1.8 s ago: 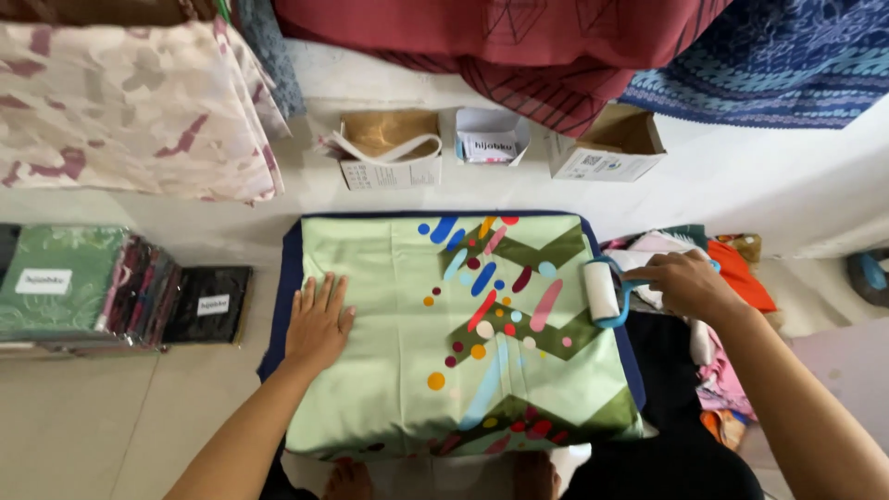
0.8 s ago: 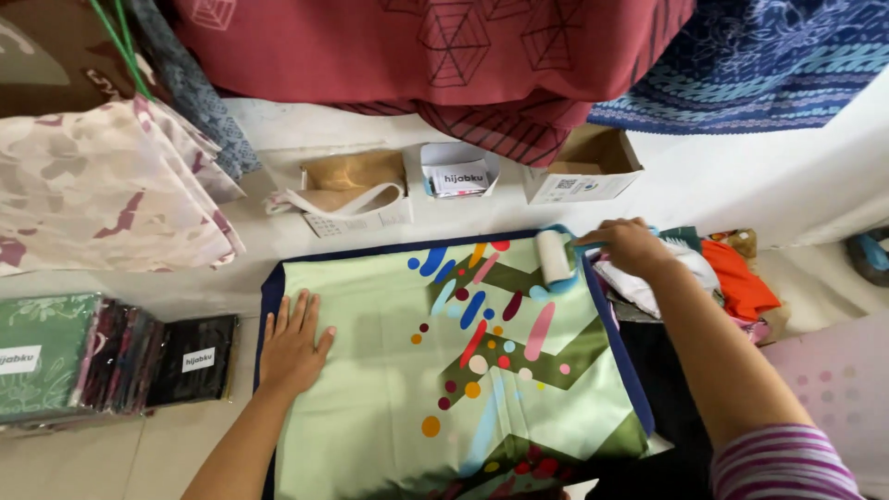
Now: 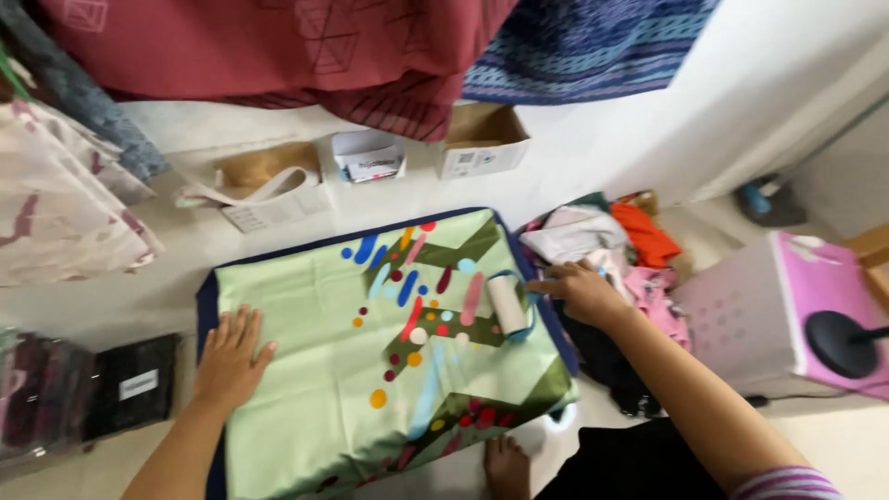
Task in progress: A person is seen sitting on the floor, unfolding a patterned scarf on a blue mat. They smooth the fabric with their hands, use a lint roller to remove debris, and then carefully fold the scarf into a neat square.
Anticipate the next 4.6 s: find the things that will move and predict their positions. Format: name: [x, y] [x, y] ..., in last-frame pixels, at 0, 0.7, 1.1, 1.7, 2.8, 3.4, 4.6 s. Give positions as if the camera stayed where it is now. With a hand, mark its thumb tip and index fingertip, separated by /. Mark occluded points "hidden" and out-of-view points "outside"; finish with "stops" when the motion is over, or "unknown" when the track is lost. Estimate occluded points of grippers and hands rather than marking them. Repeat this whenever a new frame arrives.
light green patterned scarf: [389, 354] [389, 354] [389, 354] [394, 350] [393, 369] [392, 335] [390, 341]
lint roller with blue handle: [518, 301] [497, 122] [504, 149] stops
left hand: [272, 345]/[256, 312] [239, 329]/[211, 294] [227, 385]/[221, 392] [247, 465]/[228, 485] [176, 367]/[183, 366] [193, 247]/[188, 252] [214, 306]/[193, 305]
right hand: [554, 296]/[528, 290] [528, 138]/[515, 118] [548, 140]/[547, 135] [560, 356]/[570, 358] [580, 258]/[579, 259] [519, 192]/[521, 194] [527, 253]/[530, 250]

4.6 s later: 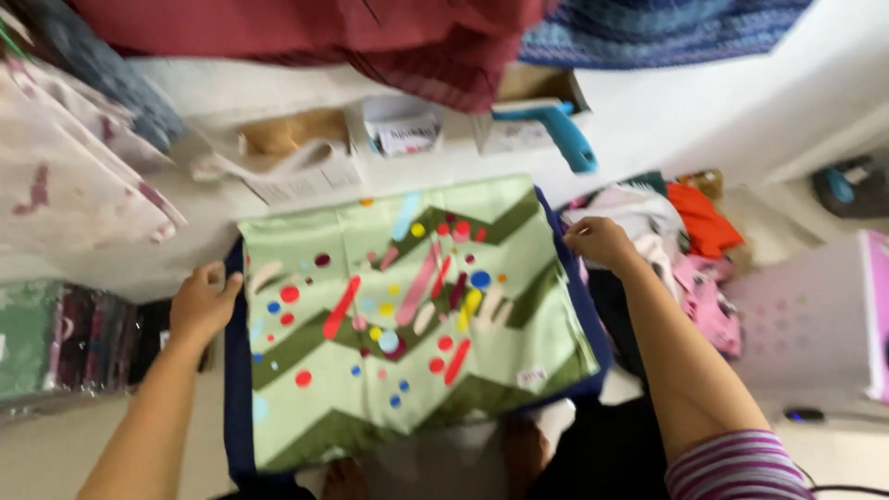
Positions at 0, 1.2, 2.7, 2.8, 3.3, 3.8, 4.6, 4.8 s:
lint roller with blue handle: [556, 126] [556, 126] [558, 88] [598, 57] [315, 422] [570, 332] [516, 274] [558, 266]
left hand: [241, 273]/[222, 270] [285, 417]/[258, 410] [272, 379]/[271, 349] [270, 394]/[266, 349] [290, 448]/[274, 359] [294, 445]/[276, 358] [297, 339]/[285, 309] [300, 333]/[284, 307]
right hand: [566, 238]/[569, 235] [579, 360]/[598, 354] [592, 109]/[594, 73] [619, 127]/[633, 75] [357, 414]/[329, 418] [609, 337]/[580, 327] [559, 272]/[525, 263] [596, 262]/[564, 252]

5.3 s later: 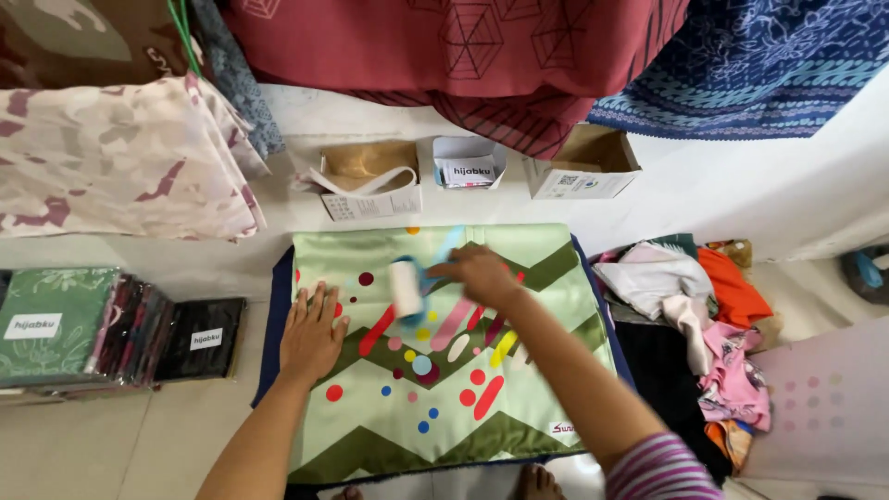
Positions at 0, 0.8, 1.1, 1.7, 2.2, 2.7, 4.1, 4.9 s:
light green patterned scarf: [442, 347] [442, 347] [442, 347] [442, 347] [448, 351] [454, 344] [452, 362] [453, 366]
lint roller with blue handle: [417, 286] [635, 154] [604, 171] [622, 184] stops
left hand: [347, 318]/[335, 291] [347, 320]/[338, 290] [342, 320]/[332, 290] [320, 495]/[322, 466] [307, 471]/[310, 473] [302, 385]/[312, 375] [330, 300]/[328, 300] [269, 387]/[269, 396]
right hand: [451, 277]/[430, 274] [671, 197]/[668, 161] [625, 190]/[631, 159] [607, 452]/[588, 417] [630, 435]/[612, 433] [653, 380]/[644, 374] [570, 286]/[570, 281] [661, 370]/[659, 365]

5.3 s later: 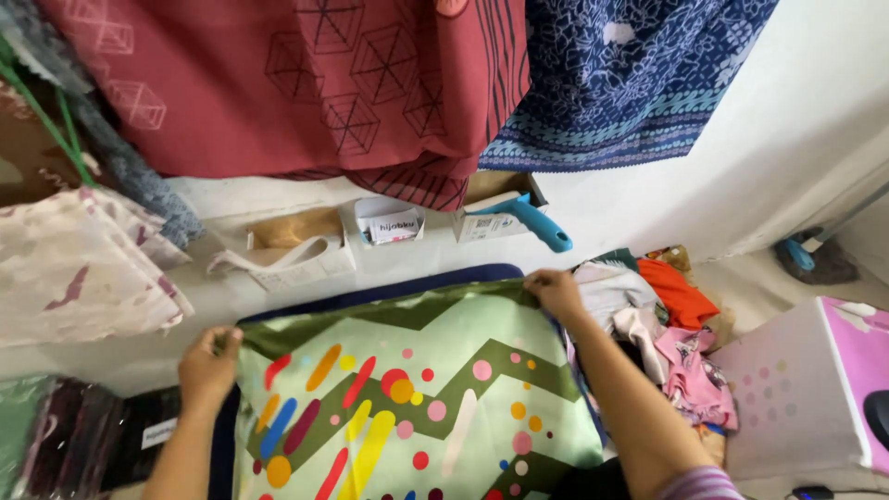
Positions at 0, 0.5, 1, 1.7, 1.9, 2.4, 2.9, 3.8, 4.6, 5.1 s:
light green patterned scarf: [414, 403] [410, 393] [410, 399] [418, 403] [420, 396] [420, 395] [413, 411] [405, 417] hidden [431, 426]
left hand: [236, 334]/[231, 335] [254, 340]/[247, 350] [255, 338]/[250, 346] [258, 338]/[248, 343] [258, 336]/[251, 339] [265, 331]/[260, 332] [230, 335]/[215, 322] outside unknown
right hand: [525, 284]/[525, 284] [512, 287]/[515, 289] [514, 280]/[512, 281] [518, 283]/[522, 280] [522, 281]/[527, 279] [523, 279]/[526, 277] [541, 279]/[537, 274] [739, 124]/[737, 115] outside [678, 254]/[682, 225]

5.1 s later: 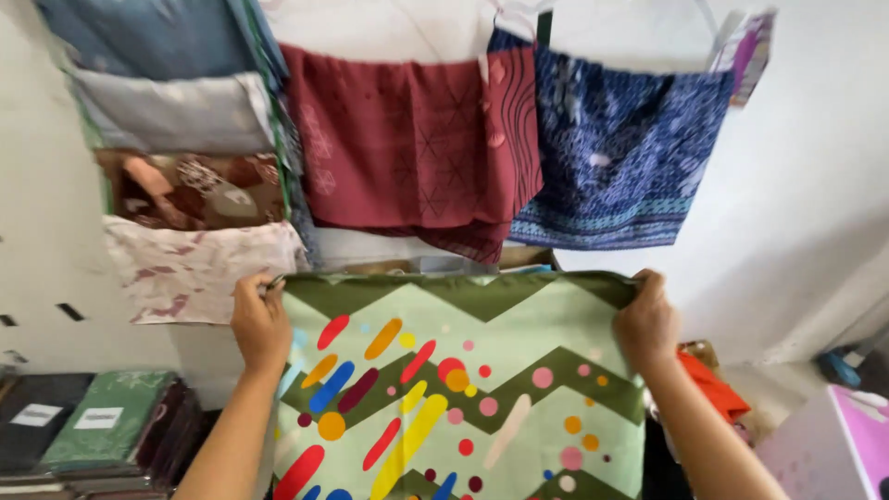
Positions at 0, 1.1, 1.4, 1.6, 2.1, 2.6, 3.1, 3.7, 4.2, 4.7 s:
light green patterned scarf: [458, 396] [445, 440] stops
lint roller with blue handle: [525, 269] [525, 269] [525, 269] [525, 269] [525, 269] [502, 298] [339, 437] [569, 394] [382, 399] [544, 363]
left hand: [274, 285]/[265, 285] [342, 347]/[328, 335] [395, 385]/[388, 367] [313, 399]/[302, 387] [304, 426]/[293, 411] [286, 448]/[286, 425] [311, 474]/[317, 428] [314, 468]/[315, 440] [344, 407]/[341, 388] [349, 406]/[343, 386]
right hand: [643, 302]/[642, 280] [512, 343]/[521, 329] [473, 380]/[470, 362] [564, 380]/[577, 356] [534, 272]/[546, 256] [557, 326]/[534, 304] [404, 427]/[358, 425] [611, 393]/[583, 381] [420, 389]/[400, 386] [582, 358]/[554, 353]

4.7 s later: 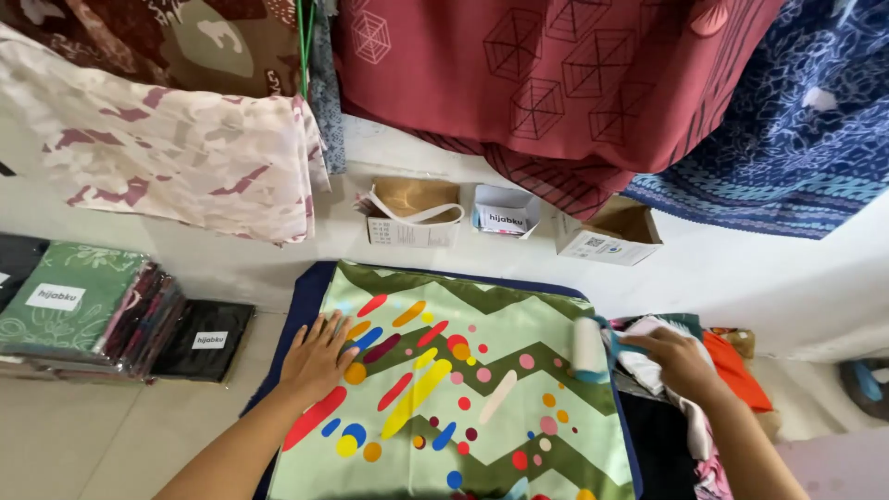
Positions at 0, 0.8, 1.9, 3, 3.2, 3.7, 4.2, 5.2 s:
light green patterned scarf: [451, 392] [451, 392] [451, 392] [467, 390] [463, 390] [461, 385] [464, 423] [446, 447]
lint roller with blue handle: [599, 347] [577, 319] [643, 247] stops
left hand: [355, 347]/[350, 320] [372, 329]/[371, 297] [289, 368]/[288, 364] [352, 283]/[327, 272] [356, 274]/[331, 268] [348, 262]/[334, 261] [323, 320]/[310, 306] [293, 416]/[304, 410]
right hand: [648, 352]/[615, 338] [622, 324]/[593, 311] [675, 261]/[694, 240] [580, 323]/[576, 295] [570, 314]/[567, 292] [584, 308]/[586, 302] [646, 365]/[643, 360] [618, 433]/[619, 429]

